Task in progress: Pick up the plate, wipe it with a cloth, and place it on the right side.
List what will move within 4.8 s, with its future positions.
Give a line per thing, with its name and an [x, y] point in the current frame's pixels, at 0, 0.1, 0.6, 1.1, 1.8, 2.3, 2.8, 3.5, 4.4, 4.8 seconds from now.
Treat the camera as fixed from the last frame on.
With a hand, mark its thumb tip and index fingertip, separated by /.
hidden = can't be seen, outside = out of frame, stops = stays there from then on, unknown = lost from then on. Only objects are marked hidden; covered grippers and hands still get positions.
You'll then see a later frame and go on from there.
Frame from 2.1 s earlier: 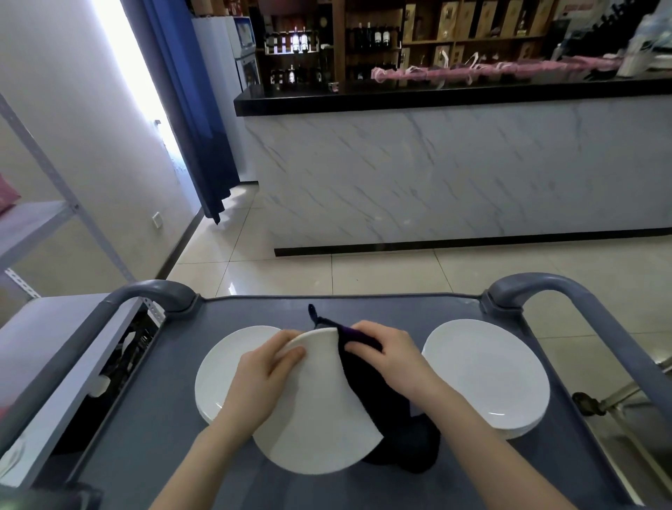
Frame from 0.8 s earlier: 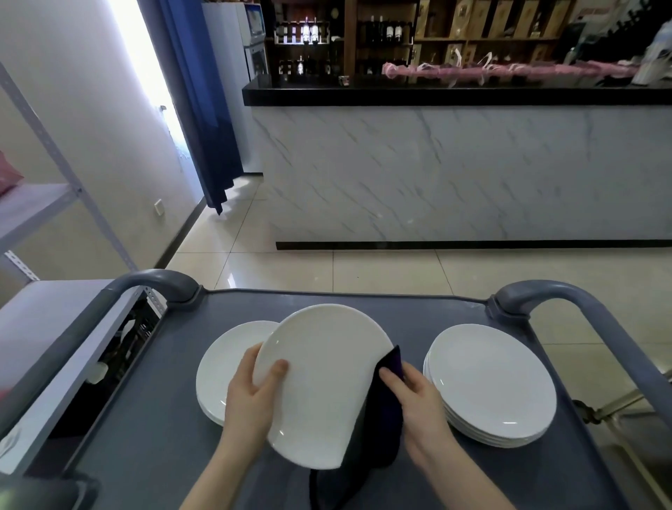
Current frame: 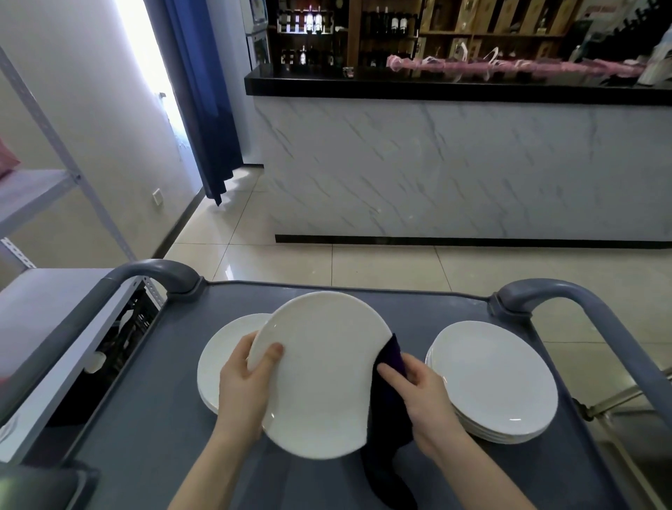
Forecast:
white round plate: [322, 375] [326, 377] [320, 414] [325, 378] [318, 381] [327, 430] [337, 373] [320, 412] [338, 360] [332, 389]
purple and dark gray cloth: [388, 419] [391, 420] [384, 411] [376, 420] [386, 418] [393, 420] [377, 429] [381, 408] [383, 415] [395, 395]
left hand: [278, 345]/[279, 333] [284, 345]/[287, 333] [311, 349]/[306, 333] [280, 351]/[283, 348] [270, 347]/[277, 341] [332, 362]/[333, 368] [289, 356]/[291, 343] [301, 358]/[309, 351] [292, 368]/[284, 348] [299, 347]/[305, 329]
right hand: [378, 369]/[375, 359] [379, 366]/[378, 357] [355, 356]/[348, 349] [376, 364]/[373, 354] [372, 367]/[367, 355] [356, 369]/[350, 363] [383, 375]/[378, 366] [351, 352]/[351, 352] [390, 348]/[384, 340] [365, 336]/[365, 328]

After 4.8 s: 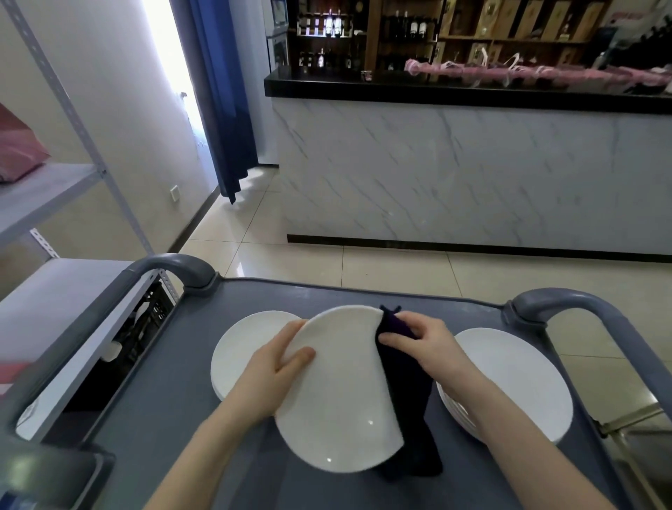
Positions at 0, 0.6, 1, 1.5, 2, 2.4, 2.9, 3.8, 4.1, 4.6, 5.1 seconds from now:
white round plate: [344, 388] [334, 380] [342, 368] [320, 368] [318, 367] [302, 365] [311, 380] [286, 339] [282, 337] [293, 343] [393, 341]
purple and dark gray cloth: [407, 397] [403, 415] [386, 404] [380, 410] [357, 374] [349, 390] [352, 381] [337, 388] [356, 412] stops
left hand: [313, 345]/[320, 327] [289, 347]/[293, 330] [316, 321]/[306, 301] [277, 338]/[283, 330] [274, 345]/[279, 338] [255, 336]/[261, 331] [272, 340]/[278, 335] [235, 326]/[231, 324] [231, 326]/[226, 323] [238, 333]/[237, 329] [331, 329]/[335, 317]
right hand: [378, 337]/[379, 329] [390, 376]/[382, 362] [376, 384]/[370, 360] [382, 386]/[373, 363] [305, 361]/[299, 336] [306, 417]/[297, 397] [306, 341]/[299, 319] [280, 436]/[274, 407] [348, 389]/[350, 370] [359, 358]/[353, 346] [463, 343]/[456, 348]

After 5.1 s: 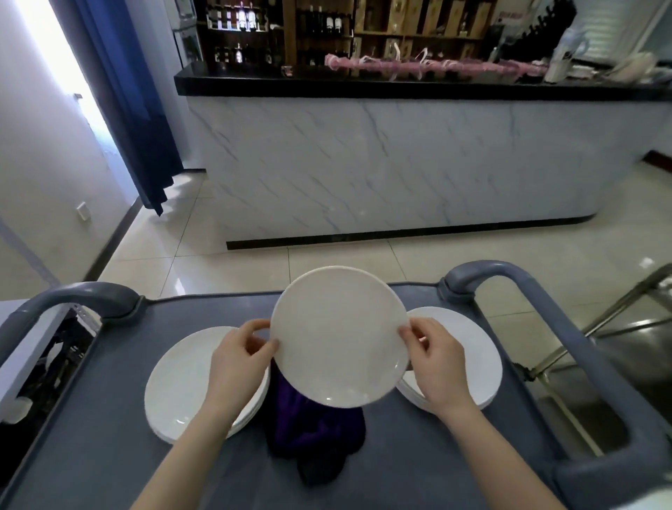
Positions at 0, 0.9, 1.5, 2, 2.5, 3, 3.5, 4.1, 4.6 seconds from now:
white round plate: [339, 336] [448, 356] stops
white round plate: [205, 382] [205, 382] [205, 382] [205, 382] [206, 379] [203, 385] [231, 365] [237, 350] [200, 394]
left hand: [274, 336]/[277, 323] [392, 353]/[411, 334] [399, 356]/[401, 333] [237, 369]/[247, 354] [159, 403]/[156, 375] [149, 416]/[155, 382] [180, 392]/[176, 362] [194, 359]/[178, 337] [147, 405]/[141, 382]
right hand: [403, 326]/[398, 332] [502, 361]/[498, 346] [500, 359]/[502, 339] [335, 359]/[327, 345] [257, 376]/[261, 363] [259, 391]/[260, 368] [289, 365]/[286, 339] [311, 342]/[306, 328] [284, 394]/[293, 357]

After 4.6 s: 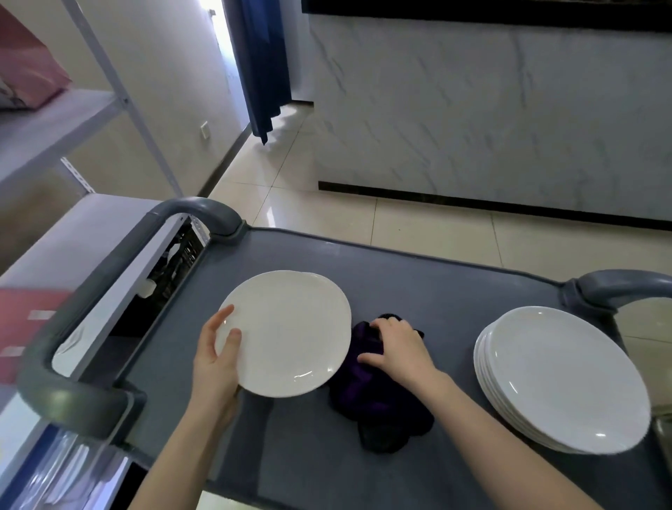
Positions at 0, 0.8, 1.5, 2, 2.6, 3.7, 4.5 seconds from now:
white round plate: [282, 333] [356, 319] [364, 328] [365, 332] [364, 332] [370, 353] [358, 341]
purple and dark gray cloth: [379, 385] [430, 372] [393, 360] [371, 389] [381, 374] [387, 368] [376, 381]
left hand: [237, 328]/[235, 307] [296, 299]/[306, 280] [304, 306]/[312, 281] [301, 300]/[317, 278] [299, 303]/[316, 282] [326, 307]/[339, 279] [296, 314]/[306, 288]
right hand: [357, 354]/[372, 320] [434, 319]/[427, 335] [345, 312]/[349, 274] [344, 403]/[330, 369] [329, 372]/[312, 332] [338, 342]/[330, 304] [329, 389]/[313, 358]

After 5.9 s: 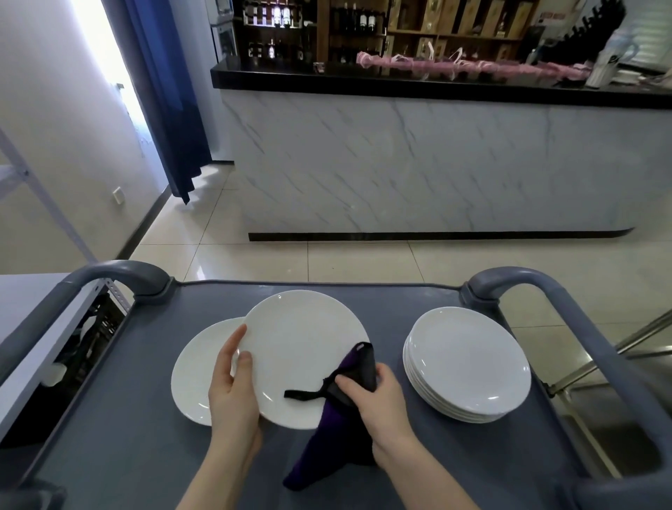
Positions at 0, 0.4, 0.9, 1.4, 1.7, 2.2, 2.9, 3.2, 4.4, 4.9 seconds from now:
white round plate: [304, 360] [310, 373] [306, 390] [301, 359] [304, 369] [313, 337] [296, 382] [297, 381] [319, 345] [315, 384]
purple and dark gray cloth: [339, 419] [368, 403] [362, 395] [342, 418] [360, 383] [338, 390] [349, 383] [349, 408] [342, 398] [371, 372]
left hand: [243, 350]/[244, 323] [260, 367]/[270, 337] [258, 354]/[275, 351] [252, 352]/[265, 348] [276, 324]/[288, 333] [287, 335]/[252, 304] [280, 339]/[289, 304] [258, 350]/[252, 318] [277, 333]/[261, 315] [307, 335]/[318, 313]
right hand: [336, 378]/[351, 367] [348, 350]/[349, 339] [334, 342]/[332, 336] [335, 370]/[334, 363] [339, 336]/[333, 325] [347, 341]/[344, 340] [318, 336]/[320, 333] [342, 362]/[339, 356] [351, 352]/[350, 349] [325, 332]/[327, 329]

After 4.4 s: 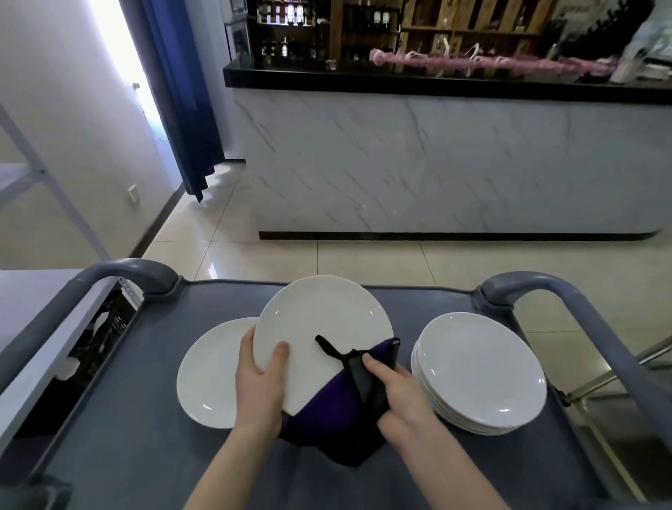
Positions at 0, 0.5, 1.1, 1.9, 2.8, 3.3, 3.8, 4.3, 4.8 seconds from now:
white round plate: [323, 350] [318, 391] [324, 347] [315, 361] [296, 360] [314, 378] [290, 363] [289, 357] [268, 355]
purple and dark gray cloth: [346, 405] [376, 380] [370, 399] [346, 408] [353, 419] [367, 412] [323, 405] [320, 386] [301, 396]
left hand: [281, 337]/[265, 317] [311, 340]/[323, 318] [288, 319]/[286, 298] [273, 338]/[269, 326] [254, 333]/[253, 315] [248, 337]/[250, 322] [285, 327]/[266, 326] [261, 347]/[271, 324] [233, 344]/[242, 322]
right hand: [356, 357]/[356, 354] [330, 337]/[332, 334] [364, 354]/[361, 348] [359, 348]/[356, 351] [338, 360]/[339, 358] [345, 339]/[354, 349] [311, 414]/[301, 372] [279, 386]/[278, 339] [271, 411]/[267, 363]

